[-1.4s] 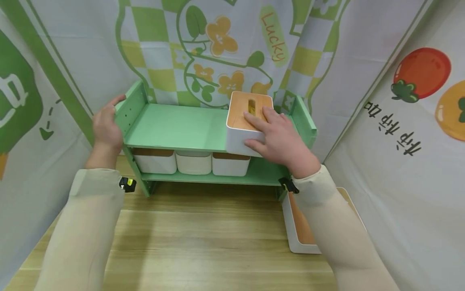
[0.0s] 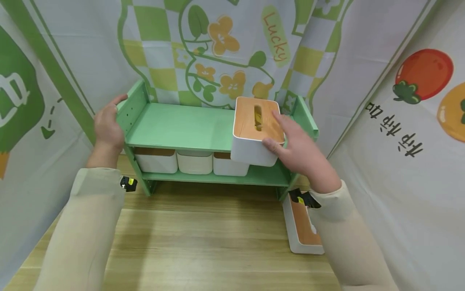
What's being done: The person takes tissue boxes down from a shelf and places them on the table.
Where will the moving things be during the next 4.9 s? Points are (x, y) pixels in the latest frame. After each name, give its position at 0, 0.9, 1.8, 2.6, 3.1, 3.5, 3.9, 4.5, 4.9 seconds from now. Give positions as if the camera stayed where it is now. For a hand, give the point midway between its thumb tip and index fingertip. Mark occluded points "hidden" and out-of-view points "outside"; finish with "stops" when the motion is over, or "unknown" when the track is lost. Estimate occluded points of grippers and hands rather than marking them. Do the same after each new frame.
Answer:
wood-lidded tissue box with yellow pack inside: (256, 129) (257, 130) (259, 136) (258, 149) (251, 159) (248, 168) (246, 174) (248, 181) (249, 184)
right hand: (260, 126) (269, 132) (269, 135) (270, 146) (266, 157) (261, 164) (259, 170) (260, 177) (262, 179)

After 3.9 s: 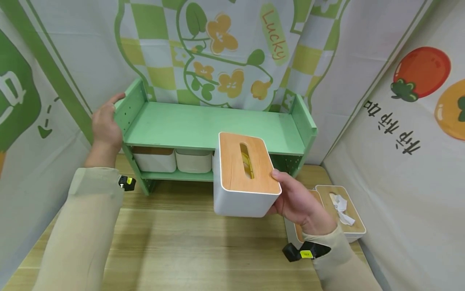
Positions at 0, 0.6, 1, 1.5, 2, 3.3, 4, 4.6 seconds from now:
wood-lidded tissue box with yellow pack inside: (245, 173) (247, 180) (248, 183) (249, 187) (251, 192) (248, 205) (245, 212) (241, 216)
right hand: (258, 169) (259, 175) (260, 177) (261, 182) (261, 188) (258, 201) (255, 207) (251, 210)

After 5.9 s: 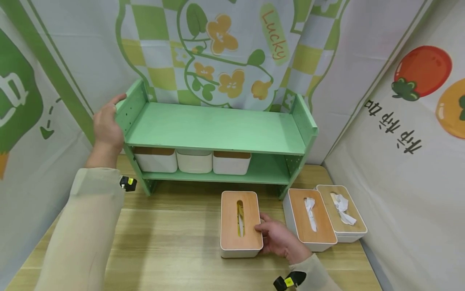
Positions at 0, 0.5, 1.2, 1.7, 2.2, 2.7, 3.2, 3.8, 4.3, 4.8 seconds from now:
wood-lidded tissue box with yellow pack inside: (240, 223) (240, 223) (247, 221) (256, 220) (264, 219) (271, 217) (273, 217) stops
right hand: (249, 217) (243, 213) (229, 232) (232, 234) (242, 231) (247, 230) (250, 230) (251, 227) (285, 177) (301, 142)

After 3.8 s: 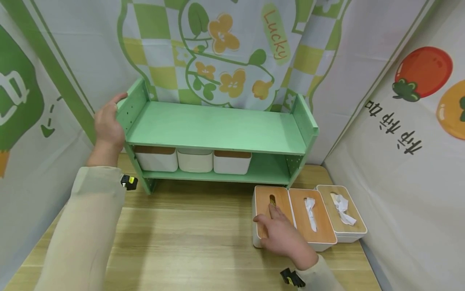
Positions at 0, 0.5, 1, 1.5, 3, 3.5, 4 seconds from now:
left hand: (114, 99) (114, 100) (114, 100) (114, 99) (119, 107) (213, 170) (236, 165)
right hand: (251, 226) (285, 176) (302, 142) (308, 117) (304, 115) stops

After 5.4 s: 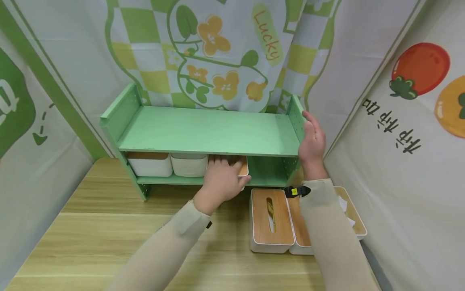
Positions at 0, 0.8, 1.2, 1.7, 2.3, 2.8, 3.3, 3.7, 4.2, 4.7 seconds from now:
wood-lidded tissue box with white tissue inside: (228, 168) (228, 176) (228, 177) (227, 177) (227, 179) (228, 183) (227, 187) (218, 202) (199, 218) (183, 223)
left hand: (240, 169) (244, 174) (218, 169) (203, 178) (206, 178) (209, 183) (206, 189) (197, 202) (179, 217) (166, 222)

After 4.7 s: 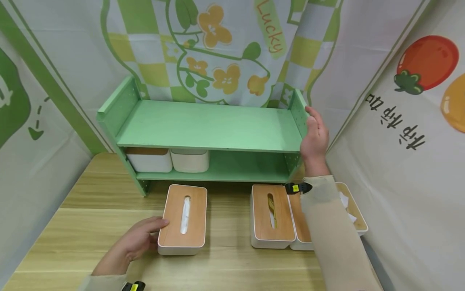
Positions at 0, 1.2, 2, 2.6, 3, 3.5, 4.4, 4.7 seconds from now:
wood-lidded tissue box with white tissue inside: (184, 219) (191, 218) (219, 215) (230, 214) stops
left hand: (166, 219) (171, 213) (199, 209) (210, 209) (213, 209) (213, 209) (199, 174) (195, 161)

